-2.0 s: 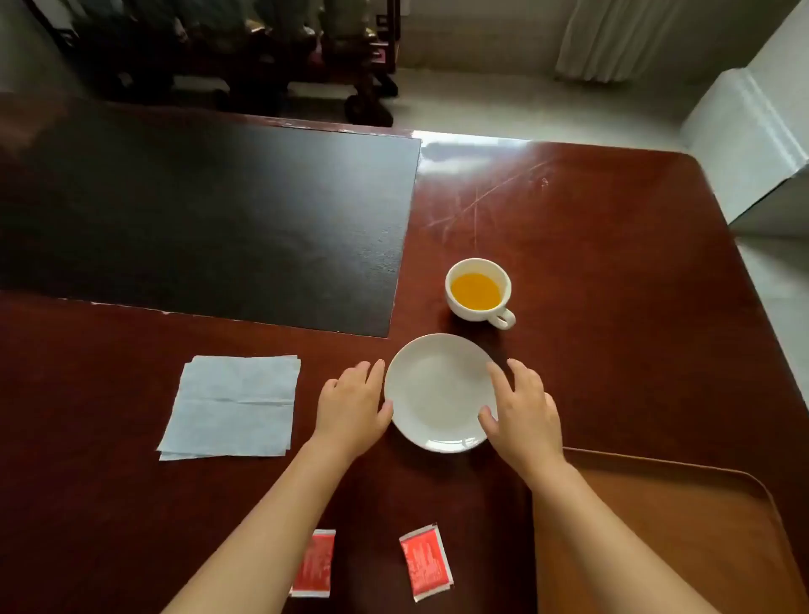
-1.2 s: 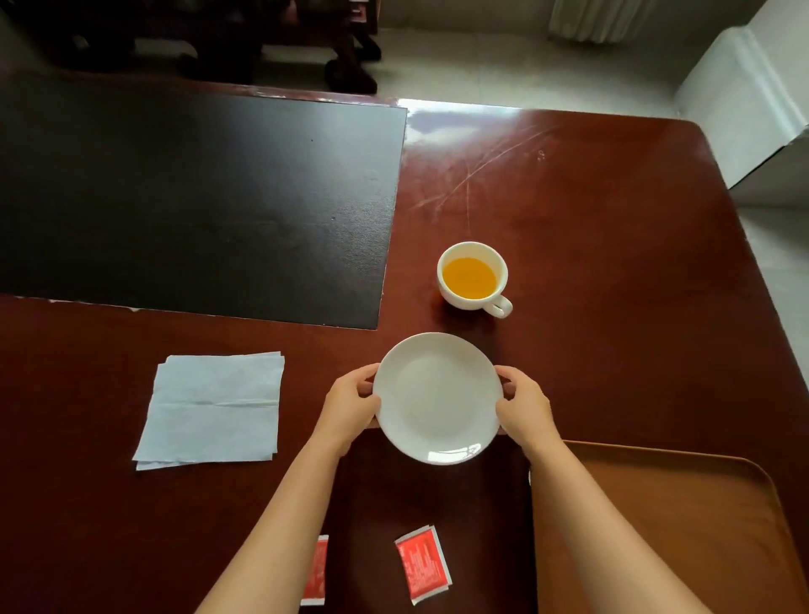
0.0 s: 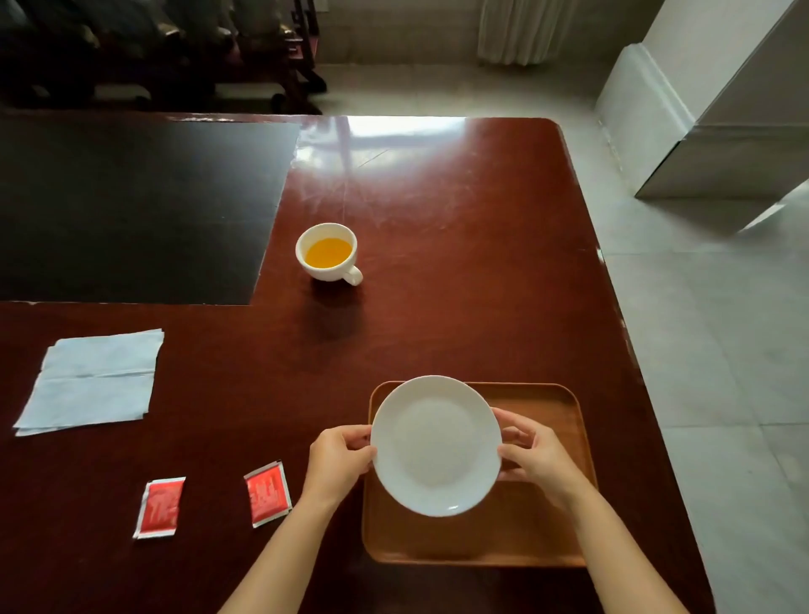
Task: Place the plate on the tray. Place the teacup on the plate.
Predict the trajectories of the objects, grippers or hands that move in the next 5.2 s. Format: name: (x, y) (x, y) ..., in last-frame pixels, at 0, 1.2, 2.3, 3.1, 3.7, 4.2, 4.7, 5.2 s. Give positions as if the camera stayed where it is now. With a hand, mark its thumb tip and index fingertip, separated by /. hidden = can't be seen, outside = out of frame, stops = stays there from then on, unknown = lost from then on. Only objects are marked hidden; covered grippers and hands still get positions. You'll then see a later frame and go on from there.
white teacup with tea: (327, 252) (327, 252) (326, 250) (369, 270) (434, 365) (438, 429) (440, 438) (440, 438)
left hand: (380, 444)/(378, 424) (325, 344)/(315, 304) (328, 276)/(316, 231) (358, 304)/(351, 242) (421, 410)/(406, 326) (438, 473)/(414, 394) (444, 480)/(416, 400) (432, 478)/(416, 401)
right hand: (483, 445)/(482, 407) (408, 320)/(419, 288) (338, 279)/(339, 231) (389, 304)/(380, 243) (461, 404)/(447, 326) (461, 461)/(439, 389) (465, 468)/(448, 394) (486, 455)/(475, 421)

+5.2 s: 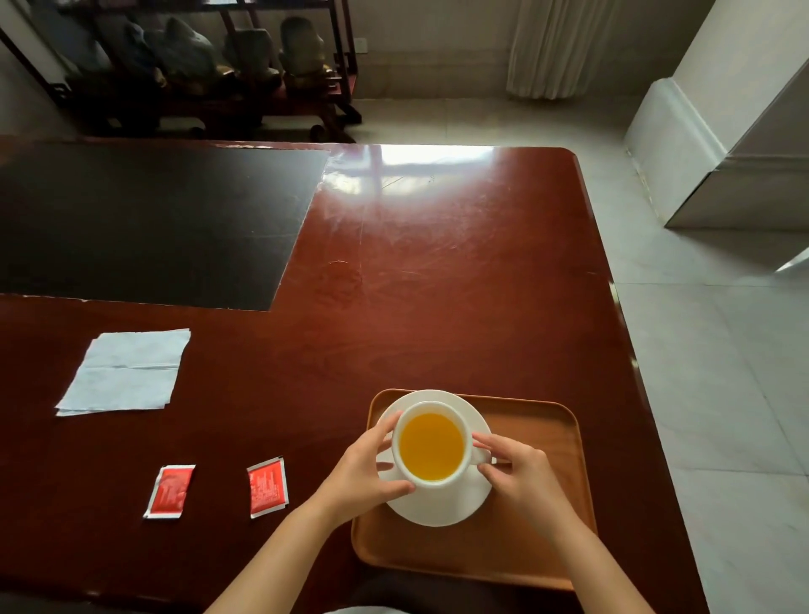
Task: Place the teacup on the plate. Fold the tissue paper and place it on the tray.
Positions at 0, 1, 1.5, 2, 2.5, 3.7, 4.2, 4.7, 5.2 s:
left hand: (421, 482)/(410, 406) (422, 488)/(404, 409) (405, 461)/(392, 407) (300, 426)/(282, 418) (102, 538)/(90, 507) (44, 395)/(46, 380) (99, 404)/(73, 382) (93, 385)/(83, 379) (96, 387)/(72, 381)
right hand: (478, 466)/(469, 431) (485, 457)/(470, 436) (473, 436)/(467, 417) (323, 416)/(334, 397) (160, 508)/(169, 478) (109, 382)/(121, 353) (134, 380)/(146, 345) (136, 380)/(151, 346) (135, 381)/(152, 349)

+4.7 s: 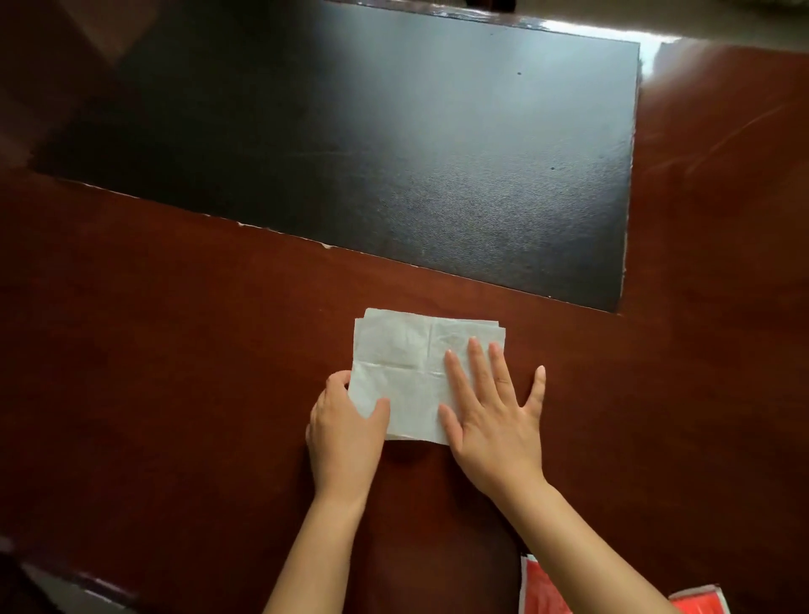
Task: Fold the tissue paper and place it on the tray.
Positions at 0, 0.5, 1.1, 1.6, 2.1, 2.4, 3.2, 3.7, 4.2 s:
white tissue paper: (426, 376) (424, 376) (423, 377) (469, 386) (466, 384) (464, 388) (470, 384) (475, 358) (473, 360)
left hand: (381, 394)/(361, 380) (383, 397)/(346, 380) (371, 395)/(364, 379) (426, 399)/(437, 356) (467, 401)/(458, 350) (437, 468)/(432, 380) (425, 424)/(439, 399) (440, 362)/(438, 343) (465, 374)/(461, 325)
right hand: (442, 398)/(454, 346) (443, 400)/(452, 348) (445, 400)/(455, 346) (512, 387)/(513, 333) (474, 404)/(480, 355) (475, 442)/(469, 384) (498, 412)/(490, 408) (494, 375)/(516, 333) (481, 376)/(482, 331)

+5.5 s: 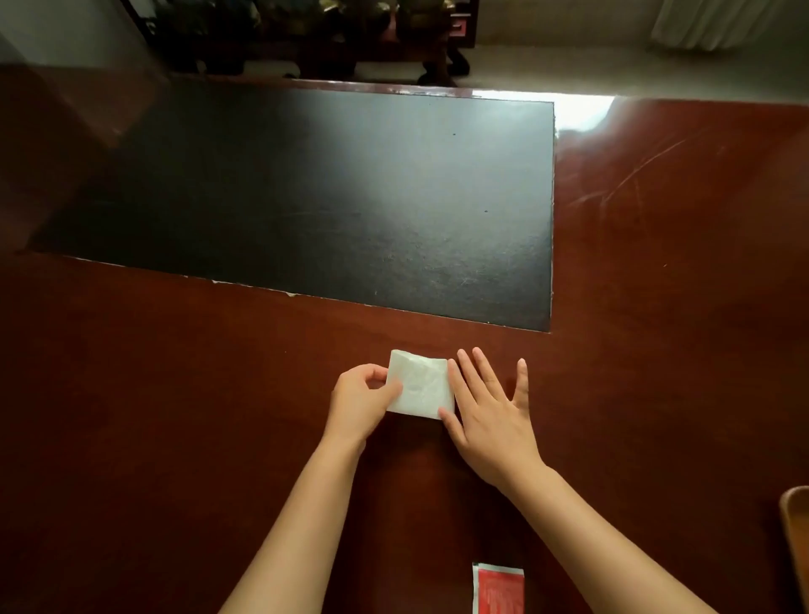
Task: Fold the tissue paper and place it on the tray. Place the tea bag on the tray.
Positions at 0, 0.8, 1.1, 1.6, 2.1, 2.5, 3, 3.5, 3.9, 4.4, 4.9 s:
white tissue paper: (421, 385) (511, 462) outside outside outside outside outside outside outside outside outside
left hand: (397, 381)/(401, 378) (451, 433)/(461, 432) outside outside outside outside outside outside outside outside outside
right hand: (443, 399)/(453, 353) (541, 478)/(541, 431) outside outside outside outside outside outside outside outside outside

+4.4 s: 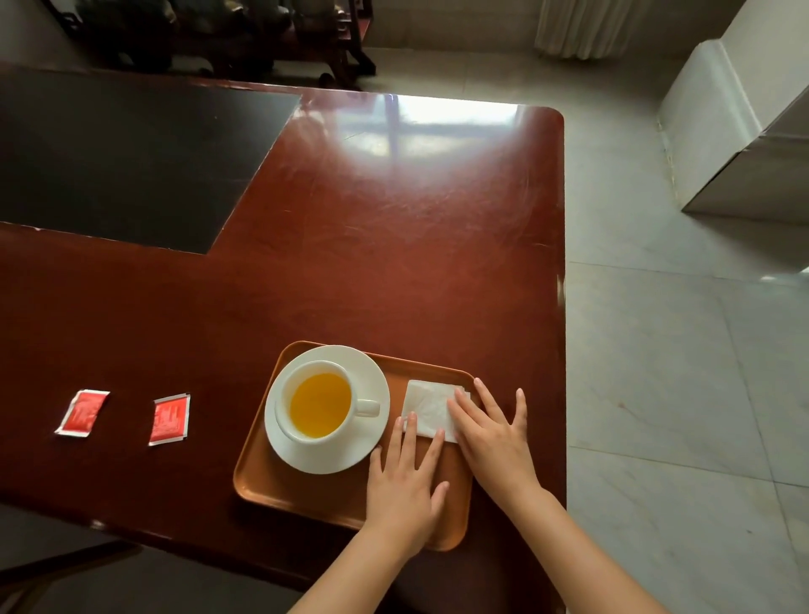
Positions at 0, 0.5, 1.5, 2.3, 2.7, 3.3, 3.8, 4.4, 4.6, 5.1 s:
red tea bag packet: (82, 413) (82, 413) (82, 413) (85, 410) (93, 414) (85, 416) (63, 389) (17, 394) (6, 405) (50, 466)
red tea bag packet: (169, 419) (169, 419) (169, 419) (167, 418) (171, 422) (147, 425) (112, 393) (7, 379) outside (46, 462)
left hand: (448, 474)/(440, 420) (420, 440)/(417, 423) outside (76, 445)/(87, 395) (80, 445)/(95, 397) (67, 438)/(83, 423) (27, 386)/(46, 376) outside/(0, 383) outside (22, 456)/(42, 455)
right hand: (460, 438)/(454, 399) (440, 428)/(443, 423) (51, 530)/(57, 513) (159, 447)/(151, 408) (173, 451)/(160, 422) (157, 448)/(140, 438) (113, 393)/(111, 389) (23, 368)/(15, 371) (10, 386)/(4, 375) (57, 467)/(68, 457)

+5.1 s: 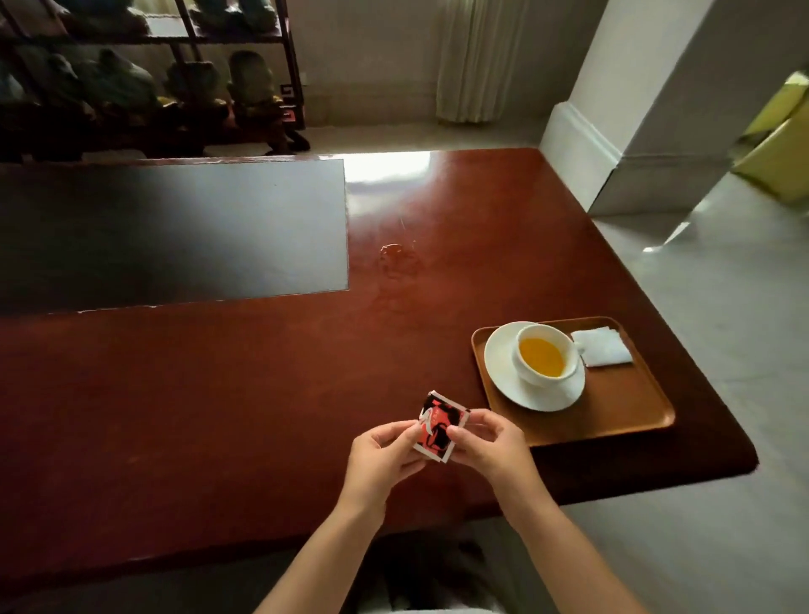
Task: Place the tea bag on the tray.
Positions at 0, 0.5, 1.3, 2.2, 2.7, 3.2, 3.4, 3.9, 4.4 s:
red tea bag packet: (434, 433) (618, 492) (672, 439) (613, 398) (611, 396) (606, 403) stops
red tea bag packet: (441, 424) (636, 487) (698, 433) (653, 384) (645, 391) (652, 386) stops
left hand: (423, 425)/(430, 423) (611, 482)/(614, 480) (665, 430)/(670, 431) (611, 390)/(605, 391) (634, 424)/(625, 387) (526, 385)/(529, 388) (485, 380)/(474, 377) (485, 360)/(476, 354) (484, 364)/(486, 360)
right hand: (444, 429)/(449, 419) (632, 479)/(631, 472) (682, 439)/(689, 424) (643, 384)/(653, 377) (653, 420)/(637, 393) (600, 363)/(596, 357) (582, 363)/(577, 355) (571, 368)/(568, 355) (575, 371)/(570, 357)

